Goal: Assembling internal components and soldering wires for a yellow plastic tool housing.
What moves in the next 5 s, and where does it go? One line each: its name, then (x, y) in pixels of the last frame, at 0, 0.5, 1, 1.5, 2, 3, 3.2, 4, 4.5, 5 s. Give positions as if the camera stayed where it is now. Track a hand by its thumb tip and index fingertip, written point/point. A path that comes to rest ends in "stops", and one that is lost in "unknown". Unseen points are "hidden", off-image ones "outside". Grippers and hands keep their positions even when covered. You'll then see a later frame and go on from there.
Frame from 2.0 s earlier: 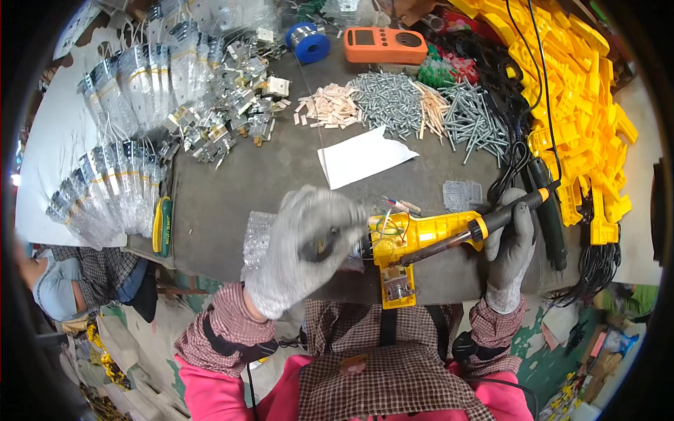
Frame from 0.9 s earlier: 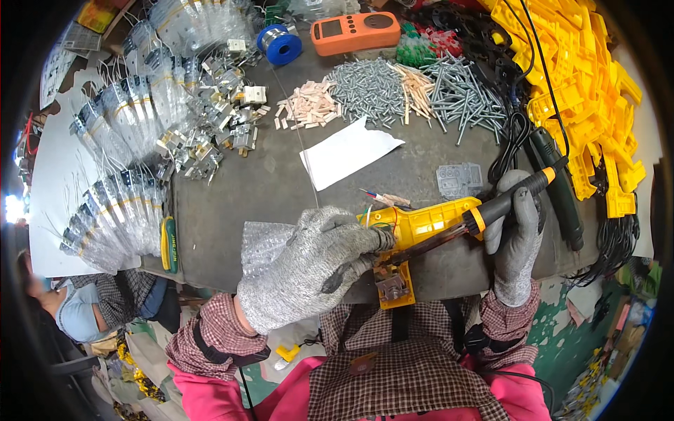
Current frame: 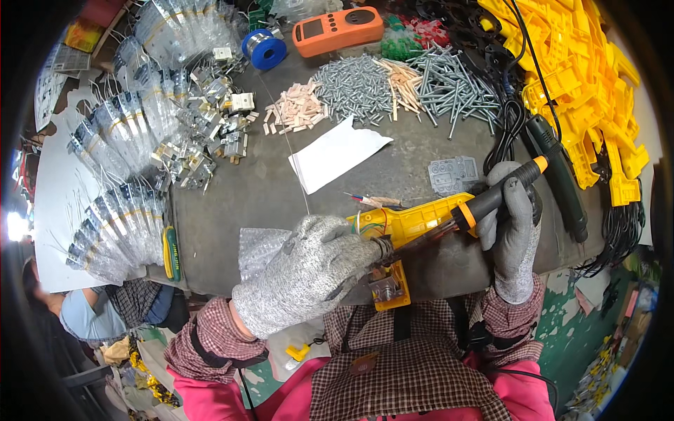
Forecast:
black and orange soldering iron: (467, 215) (465, 219) (490, 214) (485, 218) (490, 223) (485, 225) (485, 225) (486, 223) (483, 222) (482, 217)
strand of solder wire: (297, 168) (297, 173) (299, 173) (299, 176) (301, 181) (301, 183) (301, 183) (303, 182) (296, 158) (296, 158)
left hand: (355, 273)/(373, 254) (354, 275)/(376, 250) (358, 282)/(384, 250) (359, 285)/(381, 255) (359, 284)/(392, 247) (360, 282)/(394, 248) (359, 282)/(395, 247) (358, 283)/(394, 247) (365, 222)/(355, 196) (360, 265)/(375, 250)
right hand: (512, 176)/(492, 179) (511, 177)/(490, 182) (538, 179)/(513, 179) (538, 181)/(515, 180) (542, 184)/(520, 184) (537, 186)/(511, 180) (538, 186)/(511, 180) (535, 185)/(510, 178) (532, 184)/(509, 183) (532, 179)/(504, 174)

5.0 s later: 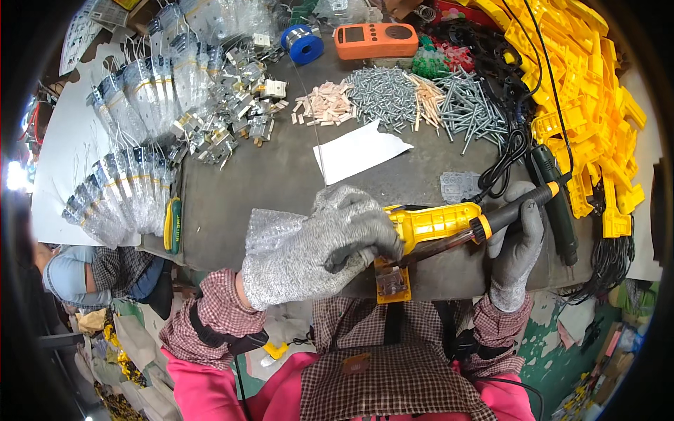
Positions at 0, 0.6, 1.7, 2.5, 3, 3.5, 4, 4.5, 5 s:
strand of solder wire: (320, 153) (320, 153) (317, 173) (321, 174) (300, 172) (277, 170) stops
left hand: (368, 257)/(385, 244) (365, 273)/(395, 248) (344, 282)/(364, 265) (355, 284)/(382, 260) (344, 265)/(345, 235) (358, 253)/(398, 214) (368, 265)/(401, 231) (367, 266)/(405, 236) (370, 273)/(405, 241)

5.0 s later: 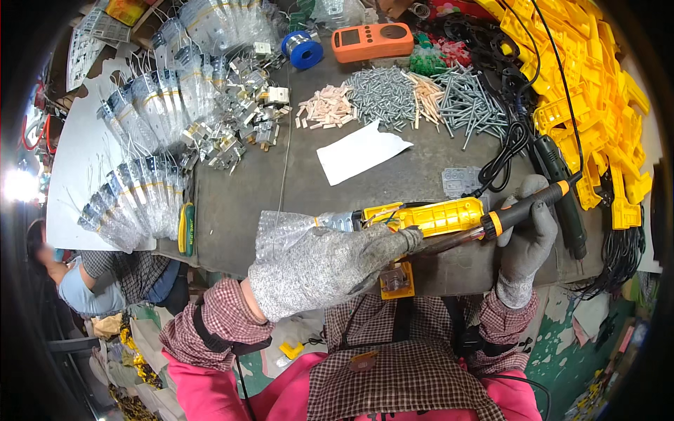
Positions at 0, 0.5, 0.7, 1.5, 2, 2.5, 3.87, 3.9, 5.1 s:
black and orange soldering iron: (494, 223) (487, 227) (487, 228) (494, 231) (562, 168) (444, 20) (430, 23) stops
left hand: (376, 269)/(409, 237) (372, 266)/(412, 240) (373, 267)/(415, 239) (369, 266)/(414, 243) (373, 268)/(415, 243) (372, 263)/(416, 238) (354, 260)/(371, 250) (352, 260)/(368, 251) (372, 267)/(379, 255)
right hand: (539, 198)/(522, 189) (536, 202)/(516, 194) (536, 203)/(518, 193) (542, 206)/(524, 195) (591, 172)/(583, 151) (431, 26)/(422, 5) (398, 295)/(392, 271) (398, 295)/(391, 271) (399, 298)/(401, 277)

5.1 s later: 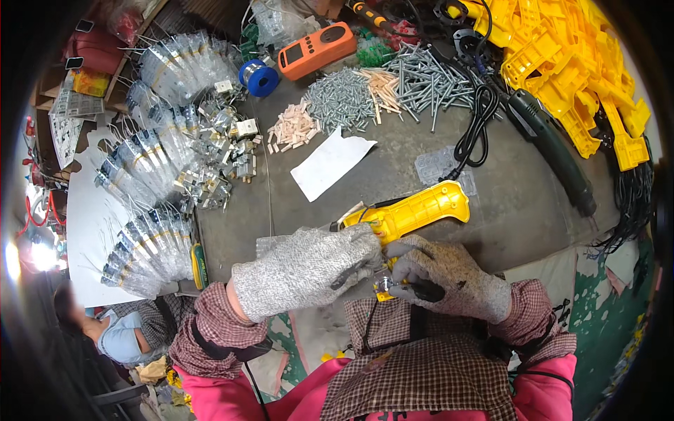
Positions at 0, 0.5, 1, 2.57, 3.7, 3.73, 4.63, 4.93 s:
yellow tool housing with bubble-wrapped blade: (381, 224) (381, 225) (381, 224) (372, 229) (386, 225) (385, 224) (375, 218) (374, 210)
black power cord with plug: (477, 126) (477, 126) (477, 126) (477, 126) (480, 112) (480, 111) (472, 96) (409, 85)
left hand: (362, 272)/(365, 259) (355, 282)/(356, 266) (352, 263)/(362, 251) (344, 232)/(352, 203) (379, 287)/(393, 259) (376, 286)/(392, 260) (384, 293)/(384, 260) (378, 287)/(389, 255)
right hand: (398, 296)/(396, 275) (396, 296)/(399, 280) (395, 296)/(397, 281) (410, 257)/(397, 199) (498, 43)/(497, 35) (480, 32)/(481, 25) (505, 26)/(508, 10) (357, 19)/(334, 10)

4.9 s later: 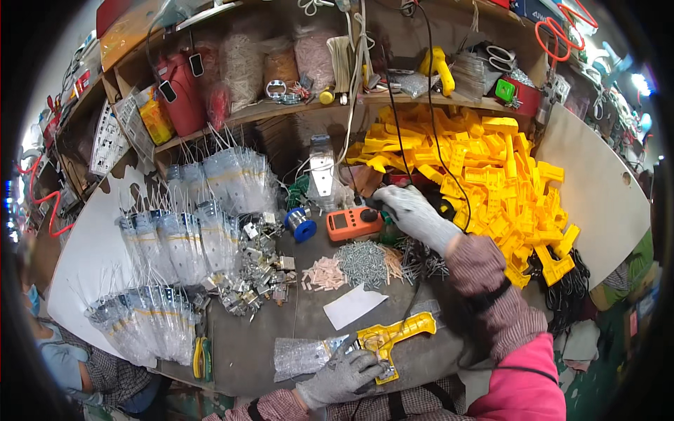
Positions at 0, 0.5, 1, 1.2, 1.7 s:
black power cord with plug: (414, 261) (419, 261) (418, 264) (416, 268) (416, 275)
left hand: (375, 390)/(388, 366) (377, 382)/(384, 358) (376, 382)/(381, 363) (380, 377)/(385, 358) (387, 368)/(381, 359)
right hand: (390, 209)/(379, 198) (378, 203)/(368, 197) (378, 207)/(371, 205) (369, 208)/(362, 203) (369, 209)/(356, 196)

